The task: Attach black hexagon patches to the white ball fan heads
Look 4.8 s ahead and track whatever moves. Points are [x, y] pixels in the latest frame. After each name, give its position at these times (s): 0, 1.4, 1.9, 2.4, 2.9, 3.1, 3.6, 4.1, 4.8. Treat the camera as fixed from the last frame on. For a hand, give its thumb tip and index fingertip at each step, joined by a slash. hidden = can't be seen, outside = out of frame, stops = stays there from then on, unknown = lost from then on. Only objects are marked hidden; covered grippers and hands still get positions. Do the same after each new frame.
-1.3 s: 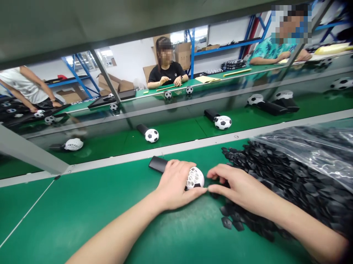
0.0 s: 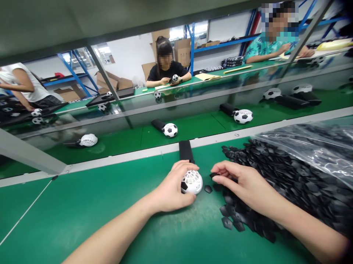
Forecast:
black hexagon patch: [214, 175] outside hidden hidden hidden hidden hidden hidden hidden
black hexagon patch: [208, 189] [208, 189] [208, 189] [209, 186] [210, 182] [210, 181] [204, 191] [199, 190] [198, 191]
left hand: [191, 197]/[201, 171] [190, 185]/[191, 167] [198, 198]/[200, 172] [197, 199]/[200, 173] [203, 204]/[203, 174] [203, 203]/[204, 175] [208, 202]/[205, 176] [200, 198]/[205, 175] [200, 198]/[205, 177]
right hand: [215, 176]/[211, 175] outside [213, 191]/[206, 190] [211, 184]/[203, 185] [214, 180]/[206, 178] [214, 181]/[207, 183] [210, 188]/[203, 193] [202, 188]/[203, 192] [203, 182]/[209, 187]

